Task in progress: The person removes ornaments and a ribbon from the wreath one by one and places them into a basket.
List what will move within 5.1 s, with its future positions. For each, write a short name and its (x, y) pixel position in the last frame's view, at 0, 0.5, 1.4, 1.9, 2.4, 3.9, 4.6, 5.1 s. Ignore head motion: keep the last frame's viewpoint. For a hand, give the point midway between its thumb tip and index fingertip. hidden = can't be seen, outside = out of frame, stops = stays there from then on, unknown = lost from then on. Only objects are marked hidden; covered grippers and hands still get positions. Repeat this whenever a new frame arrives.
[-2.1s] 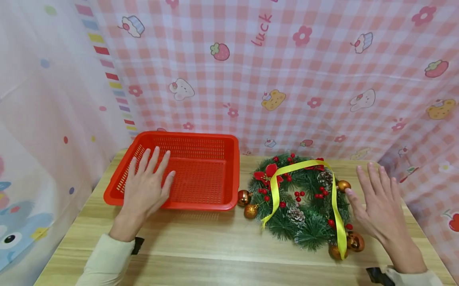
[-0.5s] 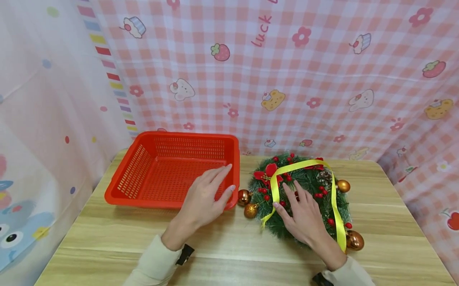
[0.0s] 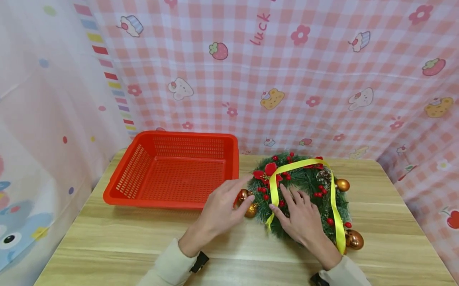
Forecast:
small gold glitter ball ornament: (251, 211) (252, 210) (255, 209) (255, 207) hidden (263, 205) (258, 205) (250, 201)
left hand: (251, 185) (269, 202) (261, 198) (260, 197) (261, 189) (271, 194) (268, 193) (262, 185)

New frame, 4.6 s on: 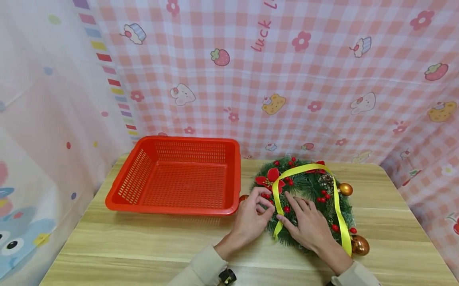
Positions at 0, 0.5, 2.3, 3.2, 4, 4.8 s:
small gold glitter ball ornament: (260, 210) (251, 206) hidden hidden hidden hidden
left hand: (270, 198) (264, 190) (199, 166) (239, 181) (243, 184) (243, 183)

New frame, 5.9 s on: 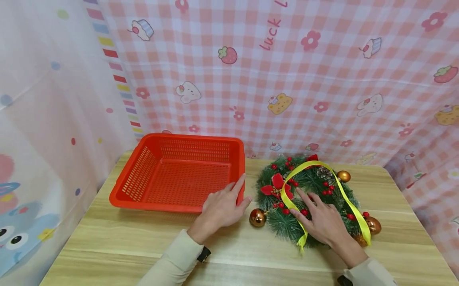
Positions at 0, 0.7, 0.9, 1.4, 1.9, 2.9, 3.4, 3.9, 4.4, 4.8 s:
shiny copper ball ornament: (257, 218) (257, 218) (268, 213) (267, 212) (267, 212) (278, 220) (280, 219) (282, 222) (280, 220) (279, 218)
left hand: (247, 183) (276, 203) (273, 203) (268, 202) (270, 205) (277, 199) (279, 197) (283, 199) (282, 196) (280, 193)

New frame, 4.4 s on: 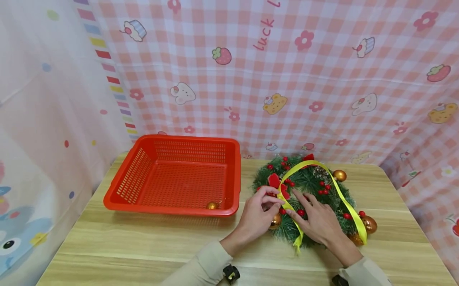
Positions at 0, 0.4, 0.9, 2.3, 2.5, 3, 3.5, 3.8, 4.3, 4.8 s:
shiny copper ball ornament: (275, 221) (274, 219) (256, 206) (211, 191) (210, 191) (208, 190) (211, 172) (202, 165) stops
left hand: (278, 196) (276, 194) (258, 181) (213, 168) (212, 169) (210, 168) (211, 169) (221, 171) (236, 179) (239, 180)

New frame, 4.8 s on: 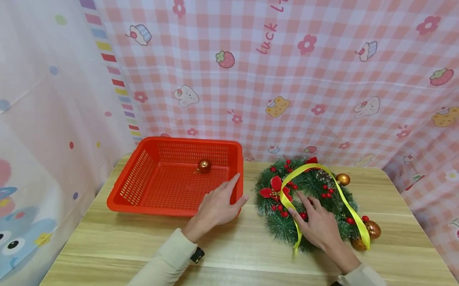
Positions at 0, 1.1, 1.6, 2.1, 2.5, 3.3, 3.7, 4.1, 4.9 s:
small gold glitter ball ornament: (359, 243) hidden hidden hidden (331, 265) (315, 257) (315, 257) (310, 258) (266, 241)
right hand: (289, 197) (297, 209) (299, 219) (295, 212) (289, 204) (301, 200) (299, 216) (291, 214) (276, 202)

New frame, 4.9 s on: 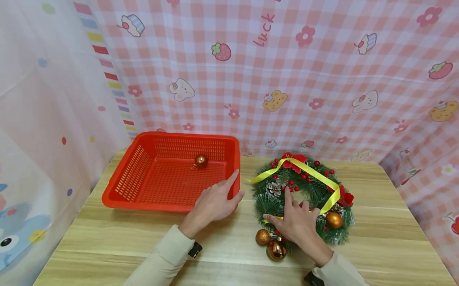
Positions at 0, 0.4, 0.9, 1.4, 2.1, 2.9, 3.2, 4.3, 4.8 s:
small gold glitter ball ornament: (263, 237) (264, 236) (264, 236) (258, 231) (255, 224) (257, 225) (256, 224) stops
left hand: (239, 178) (239, 178) (239, 178) (239, 178) (255, 195) (264, 217) stops
right hand: (273, 198) (281, 201) (297, 215) (291, 214) (287, 212) stops

